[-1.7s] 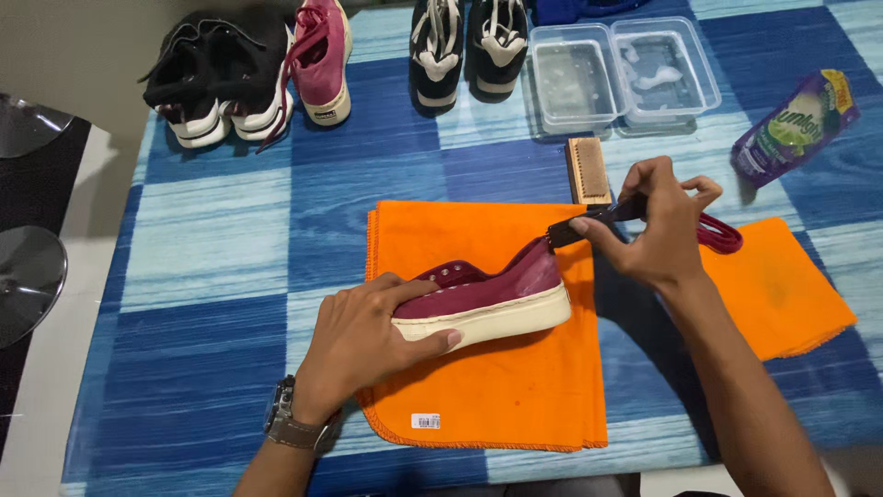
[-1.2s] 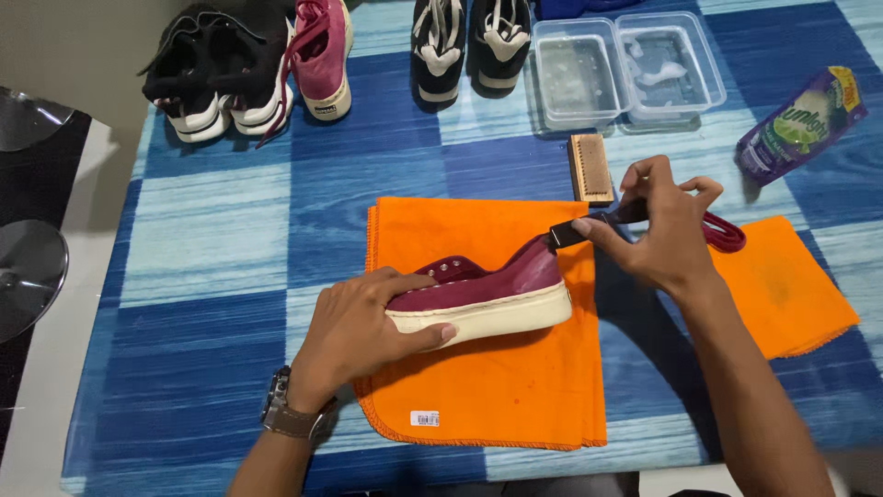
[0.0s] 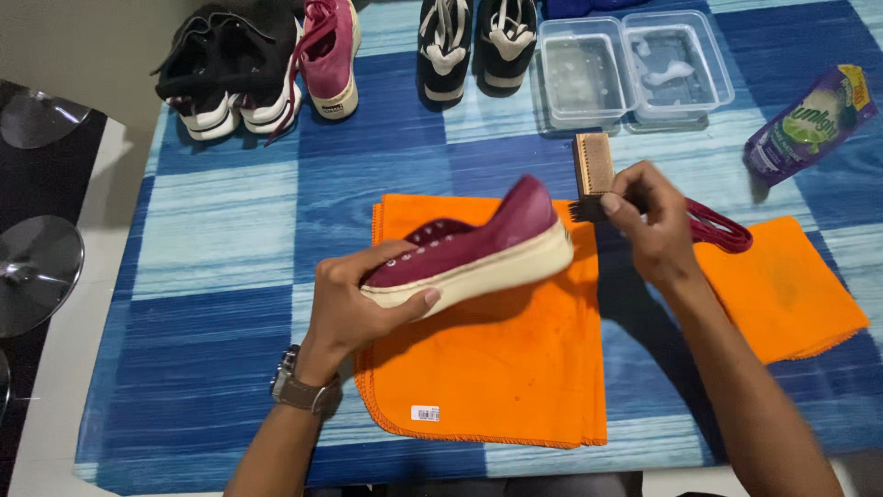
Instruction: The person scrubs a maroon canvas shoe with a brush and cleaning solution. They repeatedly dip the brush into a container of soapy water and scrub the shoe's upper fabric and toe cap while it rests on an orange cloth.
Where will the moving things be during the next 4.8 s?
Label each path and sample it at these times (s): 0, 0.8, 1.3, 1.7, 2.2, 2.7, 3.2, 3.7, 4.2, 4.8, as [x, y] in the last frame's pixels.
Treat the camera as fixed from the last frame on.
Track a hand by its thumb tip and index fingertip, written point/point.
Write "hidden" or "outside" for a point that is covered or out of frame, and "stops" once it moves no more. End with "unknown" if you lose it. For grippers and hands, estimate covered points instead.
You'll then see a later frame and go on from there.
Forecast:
maroon canvas shoe without laces: [466, 254] [492, 200] [510, 180] [503, 192] [476, 231] [470, 231] [471, 230] [475, 220] stops
black long-handled brush: [614, 207] [596, 209] [594, 209] [577, 246] [577, 265] [571, 267] [599, 245] [571, 269] [556, 278] [616, 239]
left hand: [437, 299]/[420, 252] [461, 240]/[429, 210] [537, 235]/[532, 165] [557, 220]/[511, 188] [514, 273]/[503, 242] [512, 276]/[494, 245] [525, 281]/[505, 239] [517, 257]/[518, 220] [532, 276]/[526, 227] [515, 266]/[516, 222]
right hand: [599, 198]/[612, 199] [622, 188]/[575, 210] [596, 206]/[587, 181] [544, 260]/[587, 210] [541, 287]/[591, 249] [528, 300]/[579, 254] [559, 273]/[621, 220] [532, 276]/[594, 257] [498, 282]/[548, 268] [566, 262]/[641, 217]

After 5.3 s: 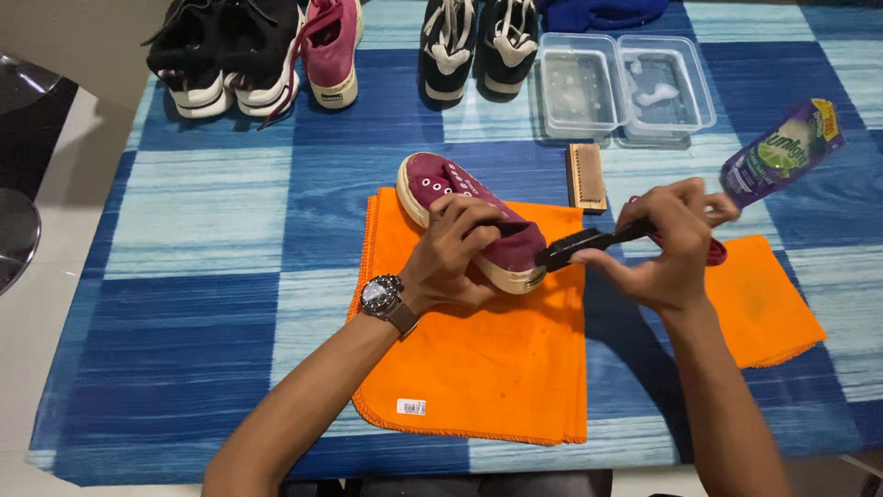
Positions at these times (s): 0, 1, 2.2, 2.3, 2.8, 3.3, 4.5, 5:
maroon canvas shoe without laces: [470, 221] [481, 229] stops
black long-handled brush: [607, 239] [594, 252] [596, 261] [587, 261] [586, 248] [582, 263] [580, 247] [540, 284]
left hand: [516, 279]/[502, 238] [490, 271]/[490, 265] [485, 278]/[491, 259] [495, 277]/[491, 263] [495, 273]/[491, 269] [522, 338]/[490, 274] [513, 324]/[498, 305] [496, 325]/[510, 295]
right hand: [571, 262]/[623, 233] [550, 272]/[597, 253] [568, 271]/[610, 248] [556, 275]/[595, 254] [559, 254]/[596, 241] [558, 273]/[585, 251] [553, 270]/[589, 241] [523, 309]/[552, 275]

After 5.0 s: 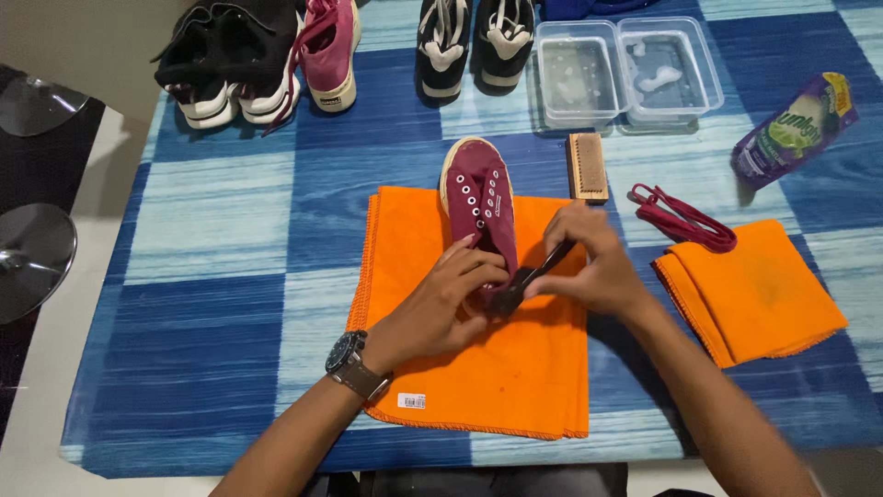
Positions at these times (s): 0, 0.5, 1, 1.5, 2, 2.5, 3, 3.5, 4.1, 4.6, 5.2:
black long-handled brush: [538, 272] [533, 289] [567, 256] [568, 252] [550, 269] [517, 305] [524, 300] [560, 267] [562, 244] [524, 280] [521, 281]
left hand: [495, 314]/[508, 284] [490, 317]/[501, 291] [495, 318]/[492, 303] [497, 320]/[490, 303] [473, 353]/[481, 302] [486, 288]/[459, 311] [488, 287]/[463, 311] [489, 287]/[461, 309] [492, 320]/[461, 308] [483, 322]/[459, 309] [483, 322]/[461, 309]
right hand: [521, 298]/[551, 263] [518, 308]/[549, 273] [532, 277]/[573, 247] [538, 270]/[580, 247] [531, 286]/[565, 259] [484, 322]/[531, 298] [499, 319]/[541, 292] [535, 285]/[579, 262] [544, 265]/[574, 238] [510, 297]/[523, 274] [509, 295]/[521, 271]

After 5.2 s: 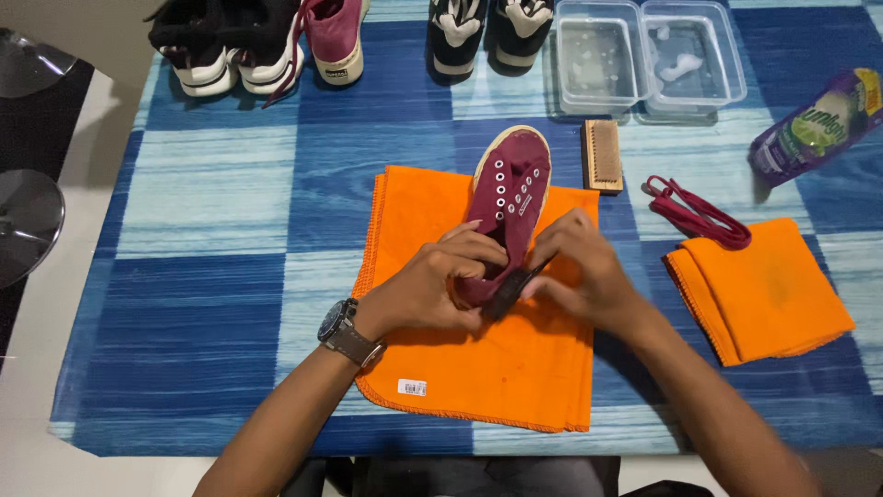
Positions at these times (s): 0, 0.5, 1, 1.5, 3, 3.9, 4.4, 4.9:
maroon canvas shoe without laces: [504, 215] [505, 216] [506, 216] [506, 217] [505, 219] [507, 248] stops
black long-handled brush: [533, 272] [516, 288] [523, 282] [547, 261] [635, 191] [594, 220] [580, 234] [593, 217]
left hand: [492, 312]/[470, 298] [500, 313]/[472, 298] [500, 312]/[478, 297] [492, 316]/[505, 279] [499, 299]/[495, 286] [479, 306]/[487, 279] [479, 311]/[489, 279] [482, 310]/[494, 283]
right hand: [520, 286]/[533, 262] [505, 304]/[520, 278] [508, 296]/[525, 271] [526, 278]/[544, 257] [622, 190]/[639, 188] [562, 238]/[595, 215] [545, 252]/[581, 231] [558, 233]/[599, 213]

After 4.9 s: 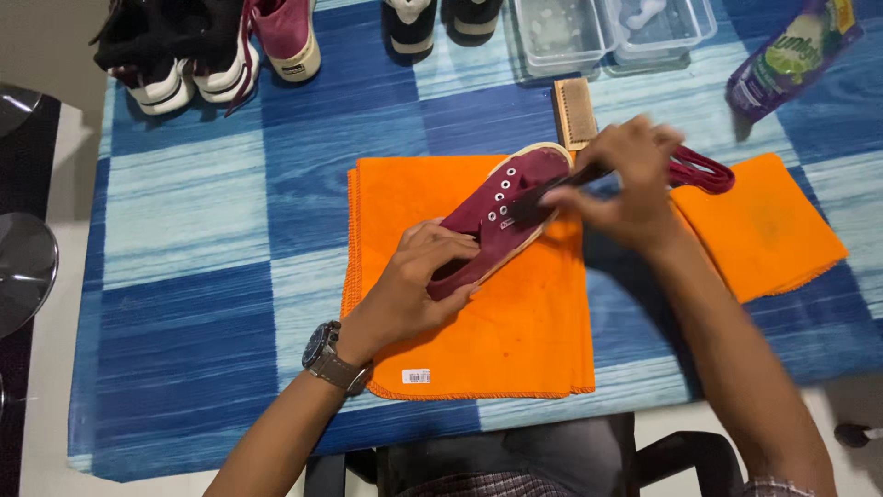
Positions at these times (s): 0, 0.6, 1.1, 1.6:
black long-handled brush: [573, 181] [573, 181] [525, 224] [617, 110]
right hand: [540, 203]/[579, 176] [537, 198]/[577, 174] [499, 238]/[532, 209] [624, 110]/[637, 98]

